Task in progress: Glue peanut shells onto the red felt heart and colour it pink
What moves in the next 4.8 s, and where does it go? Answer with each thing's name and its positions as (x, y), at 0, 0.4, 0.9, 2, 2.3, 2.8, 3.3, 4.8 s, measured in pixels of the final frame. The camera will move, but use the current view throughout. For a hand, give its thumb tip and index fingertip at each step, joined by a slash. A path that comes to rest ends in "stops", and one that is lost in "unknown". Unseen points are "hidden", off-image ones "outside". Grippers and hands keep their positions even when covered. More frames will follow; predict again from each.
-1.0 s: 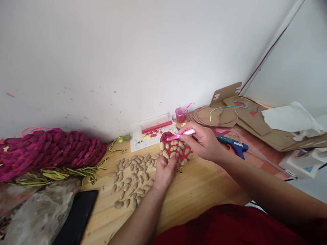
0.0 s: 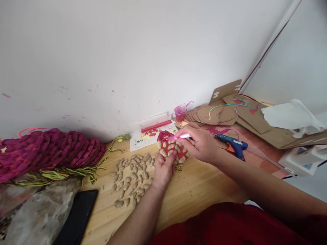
white and pink brush pen: (179, 137) (177, 139) (182, 132) (180, 133) (184, 133) (184, 137) (182, 136) (186, 131)
left hand: (178, 150)/(177, 153) (178, 151)/(176, 153) (177, 150)/(173, 158) (179, 150)/(178, 149) (178, 151)/(178, 146) stops
right hand: (180, 138)/(177, 138) (178, 140)/(175, 141) (182, 132)/(181, 131) (182, 134)/(181, 133) (184, 135)/(182, 133) (183, 138)/(181, 138) (183, 138)/(180, 136) (186, 131)/(184, 129)

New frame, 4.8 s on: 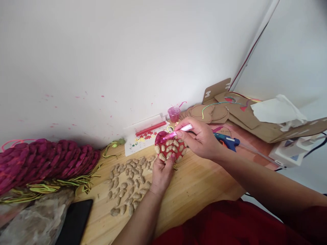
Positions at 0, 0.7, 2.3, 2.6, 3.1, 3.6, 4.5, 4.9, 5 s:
right hand: (178, 132)/(176, 130) (179, 131)/(178, 129) (180, 134)/(177, 132) (179, 135)/(177, 134) (179, 136)/(176, 135) (180, 136)/(177, 135) (177, 138)/(174, 137) stops

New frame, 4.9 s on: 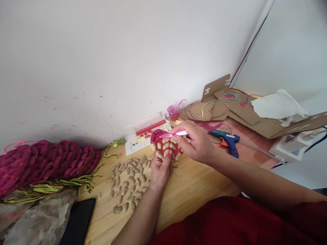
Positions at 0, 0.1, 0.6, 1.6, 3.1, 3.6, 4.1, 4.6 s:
white and pink brush pen: (174, 134) (175, 134) (177, 132) (176, 131) (178, 123) (176, 105) (173, 108) (175, 104)
left hand: (174, 150)/(170, 146) (173, 150)/(170, 145) (174, 150)/(172, 147) (173, 150)/(171, 152) (174, 149)/(171, 154) (172, 149)/(168, 159) (173, 149)/(170, 160) (171, 149)/(169, 163)
right hand: (175, 135)/(174, 134) (176, 135)/(174, 134) (177, 133)/(175, 133) (176, 131)/(174, 131) (177, 120)/(176, 121) (174, 105)/(173, 106) (171, 107)/(171, 108) (173, 103)/(175, 105)

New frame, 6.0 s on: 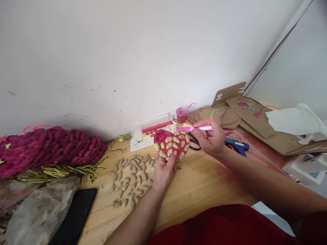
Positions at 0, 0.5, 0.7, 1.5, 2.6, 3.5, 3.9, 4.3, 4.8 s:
white and pink brush pen: (195, 129) (188, 138) (185, 141) (187, 140) (185, 146) (190, 141) stops
left hand: (179, 151)/(175, 165) (180, 152)/(177, 162) (180, 152)/(177, 158) (180, 152)/(179, 152) stops
right hand: (194, 130)/(195, 126) (184, 138)/(187, 137) (183, 140)/(184, 140) (185, 141)/(185, 140) (182, 146)/(183, 145) (187, 143)/(188, 143) (188, 142)/(189, 142) stops

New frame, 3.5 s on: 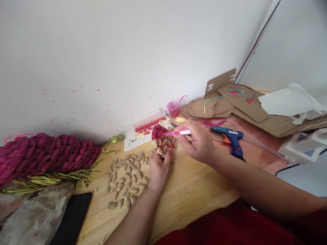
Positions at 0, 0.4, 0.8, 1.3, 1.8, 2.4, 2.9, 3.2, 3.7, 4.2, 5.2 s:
white and pink brush pen: (178, 133) (178, 133) (178, 132) (179, 131) (178, 135) (180, 130) (181, 127) (181, 127) (181, 127) (181, 128) (178, 131)
left hand: (171, 148)/(171, 143) (171, 149)/(171, 146) (172, 149)/(172, 145) (172, 149)/(172, 145) (172, 149)/(173, 146) (172, 149)/(173, 144) (172, 149)/(174, 144) (172, 149)/(173, 144) (172, 149)/(172, 145) (172, 147)/(173, 144) (171, 148)/(171, 154)
right hand: (175, 134)/(176, 134) (176, 133)/(177, 134) (176, 133)/(177, 134) (176, 132)/(178, 132) (176, 135)/(178, 136) (178, 130)/(179, 130) (179, 126)/(182, 127) (178, 126)/(181, 127) (179, 125)/(182, 127) (178, 126)/(180, 127) (176, 130)/(178, 131)

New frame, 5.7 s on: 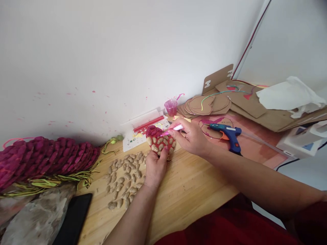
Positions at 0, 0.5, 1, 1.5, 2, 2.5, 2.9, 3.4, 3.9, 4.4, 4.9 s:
left hand: (167, 147)/(169, 153) (167, 147)/(168, 156) (168, 147)/(165, 158) (167, 147)/(167, 155) (167, 147)/(166, 156) (168, 146)/(167, 158) (168, 145)/(164, 160) (166, 145)/(164, 159) (165, 146)/(163, 159) (165, 146)/(162, 158) (165, 146)/(162, 157)

